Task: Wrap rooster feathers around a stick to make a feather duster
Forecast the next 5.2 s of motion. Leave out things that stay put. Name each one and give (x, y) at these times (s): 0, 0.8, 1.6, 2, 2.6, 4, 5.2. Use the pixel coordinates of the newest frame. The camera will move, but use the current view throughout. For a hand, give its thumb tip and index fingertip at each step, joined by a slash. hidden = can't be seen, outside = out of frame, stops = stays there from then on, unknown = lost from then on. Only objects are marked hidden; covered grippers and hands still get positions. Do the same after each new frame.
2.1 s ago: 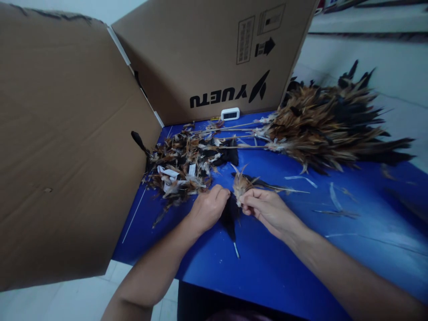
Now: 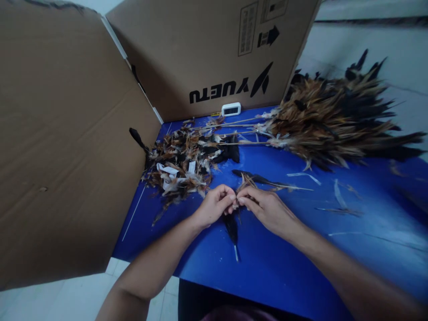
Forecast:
small bunch of brown rooster feathers: (241, 193) (238, 194) (236, 204) stops

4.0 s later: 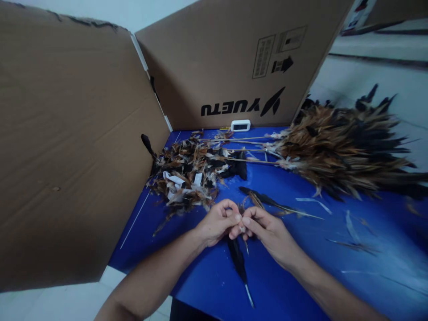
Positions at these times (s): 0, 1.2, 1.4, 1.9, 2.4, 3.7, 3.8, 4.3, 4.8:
left hand: (243, 215)/(238, 213) (243, 212)/(241, 214) (243, 212)/(240, 214) (244, 212)/(239, 213) (243, 210)/(238, 211) (249, 215)/(240, 213) (249, 215)/(240, 214) (249, 217)/(241, 216) (251, 218)/(245, 220)
right hand: (242, 217)/(246, 225) (242, 217)/(244, 222) (244, 215)/(245, 223) (243, 214)/(244, 222) (249, 210)/(247, 214) (246, 216)/(249, 213) (247, 216)/(249, 214) (251, 219)/(254, 220) (253, 218)/(259, 218)

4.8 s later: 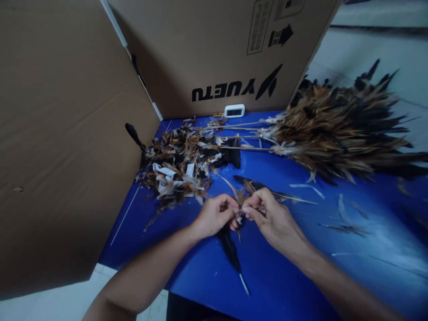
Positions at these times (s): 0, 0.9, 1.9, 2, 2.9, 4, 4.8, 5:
left hand: (243, 208)/(237, 210) (243, 208)/(236, 206) (242, 211)/(238, 211) (243, 211)/(239, 212) (246, 217)/(239, 214) (246, 212)/(238, 213) stops
right hand: (246, 207)/(252, 207) (248, 212)/(238, 213) (243, 209)/(249, 208) (243, 208)/(251, 206) (243, 209)/(254, 203) (244, 204)/(245, 198) (245, 209)/(238, 201) (245, 211)/(237, 199)

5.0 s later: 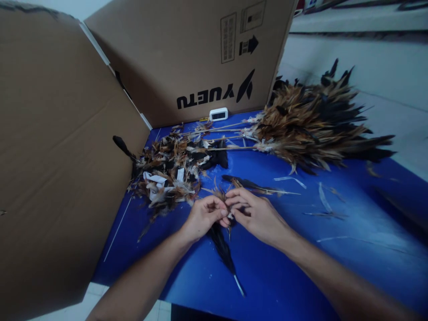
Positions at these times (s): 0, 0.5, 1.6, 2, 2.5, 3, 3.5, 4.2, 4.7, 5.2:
small bunch of brown rooster feathers: (226, 205) (225, 204) (223, 204) (223, 203) (225, 208) (227, 213) (227, 214) (223, 211) (228, 216) (226, 220)
left hand: (231, 210)/(226, 211) (231, 210)/(226, 210) (229, 209)/(221, 209) (230, 210)/(221, 208) (231, 212)/(219, 207) (229, 217)/(219, 201) (228, 215)/(219, 197) (220, 205)/(213, 191) stops
right hand: (234, 209)/(225, 199) (231, 208)/(227, 203) (231, 213)/(228, 211) (230, 213)/(226, 211) (232, 206)/(226, 202) (236, 210)/(226, 205) (235, 213)/(225, 202) (230, 206)/(227, 207) (231, 203)/(227, 197) (227, 203)/(229, 194)

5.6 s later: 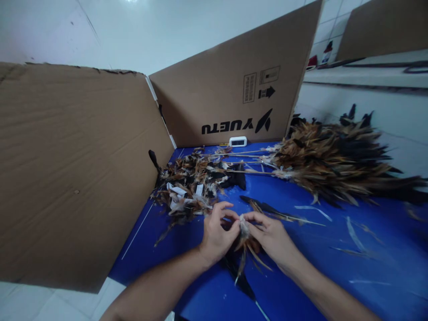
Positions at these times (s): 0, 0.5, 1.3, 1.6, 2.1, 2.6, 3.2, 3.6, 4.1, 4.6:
right hand: (240, 220)/(239, 221) (242, 221)/(240, 224) (246, 224)/(246, 230) (246, 223)/(246, 229) (247, 223)/(247, 229) (248, 223)/(247, 228) (250, 222)/(247, 227) stops

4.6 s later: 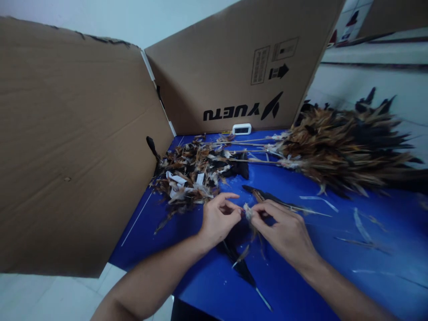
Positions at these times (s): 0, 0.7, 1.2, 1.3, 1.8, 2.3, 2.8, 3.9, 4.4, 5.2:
small bunch of brown rooster feathers: (251, 222) (250, 220) (257, 224) (258, 225) (270, 232) (271, 231) (271, 232) (250, 197) (259, 202) (264, 205)
left hand: (241, 211)/(240, 198) (245, 208)/(238, 197) (245, 205)/(247, 202) (247, 207)/(251, 204) (248, 212)/(249, 215) (247, 214)/(250, 214) (247, 215)/(249, 219) (237, 199)/(236, 208) (245, 204)/(243, 211) (245, 209)/(248, 213)
right hand: (254, 211)/(251, 214) (248, 210)/(246, 210) (250, 208)/(248, 214) (249, 208)/(249, 217) (251, 211)/(259, 226) (250, 214)/(255, 221) (248, 215)/(252, 221) (244, 228)/(240, 227) (247, 209)/(245, 210) (249, 204)/(254, 217)

